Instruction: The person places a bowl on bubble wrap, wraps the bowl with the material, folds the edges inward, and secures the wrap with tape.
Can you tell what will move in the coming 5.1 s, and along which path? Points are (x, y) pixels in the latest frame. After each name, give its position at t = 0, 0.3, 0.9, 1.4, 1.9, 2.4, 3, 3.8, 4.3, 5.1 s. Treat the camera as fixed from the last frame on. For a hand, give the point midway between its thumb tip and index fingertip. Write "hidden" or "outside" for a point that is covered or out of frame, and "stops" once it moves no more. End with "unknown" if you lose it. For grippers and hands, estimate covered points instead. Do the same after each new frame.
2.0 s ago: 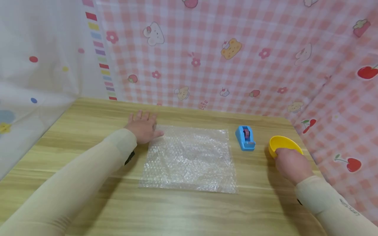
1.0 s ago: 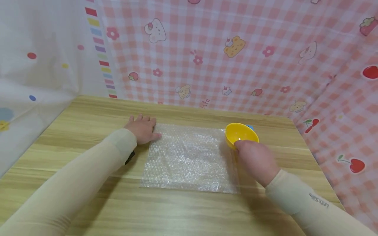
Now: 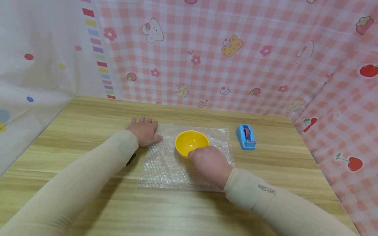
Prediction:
left hand: (160, 129) (160, 130) (161, 131) (162, 132) (167, 128) (175, 129) (183, 134) (191, 135) (190, 138) (186, 140)

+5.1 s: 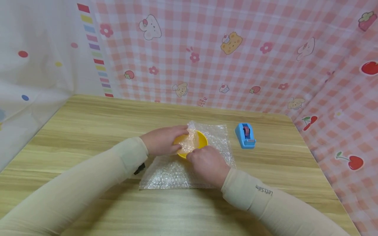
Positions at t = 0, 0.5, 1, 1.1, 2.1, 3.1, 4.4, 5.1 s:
right hand: (192, 160) (192, 160) (191, 161) (192, 162) (212, 139) (223, 139) (223, 131) (216, 132)

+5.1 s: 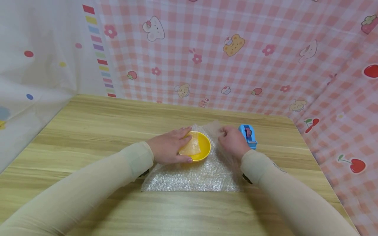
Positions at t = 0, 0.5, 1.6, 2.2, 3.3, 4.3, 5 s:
right hand: (217, 133) (215, 130) (198, 139) (193, 146) (193, 150) unknown

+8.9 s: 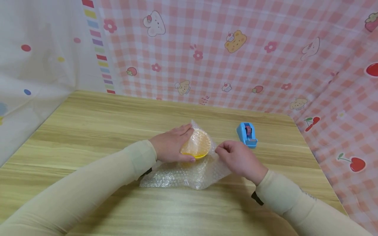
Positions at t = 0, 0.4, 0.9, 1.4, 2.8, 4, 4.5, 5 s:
clear bubble wrap sheet: (191, 163) (189, 163) (188, 162) (187, 162) (186, 162) (184, 161) (182, 159) (181, 158)
right hand: (214, 150) (213, 147) (207, 143) (202, 138) (196, 136) (194, 132) stops

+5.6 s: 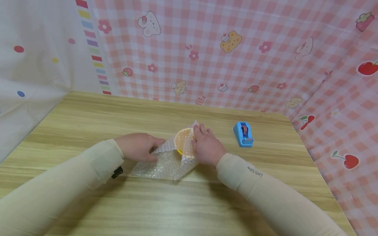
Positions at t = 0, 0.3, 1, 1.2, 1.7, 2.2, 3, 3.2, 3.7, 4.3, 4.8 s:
left hand: (162, 155) (163, 152) (159, 154) (158, 155) (155, 160) (149, 161) (152, 158) (154, 156) (162, 150) (168, 148) (174, 144)

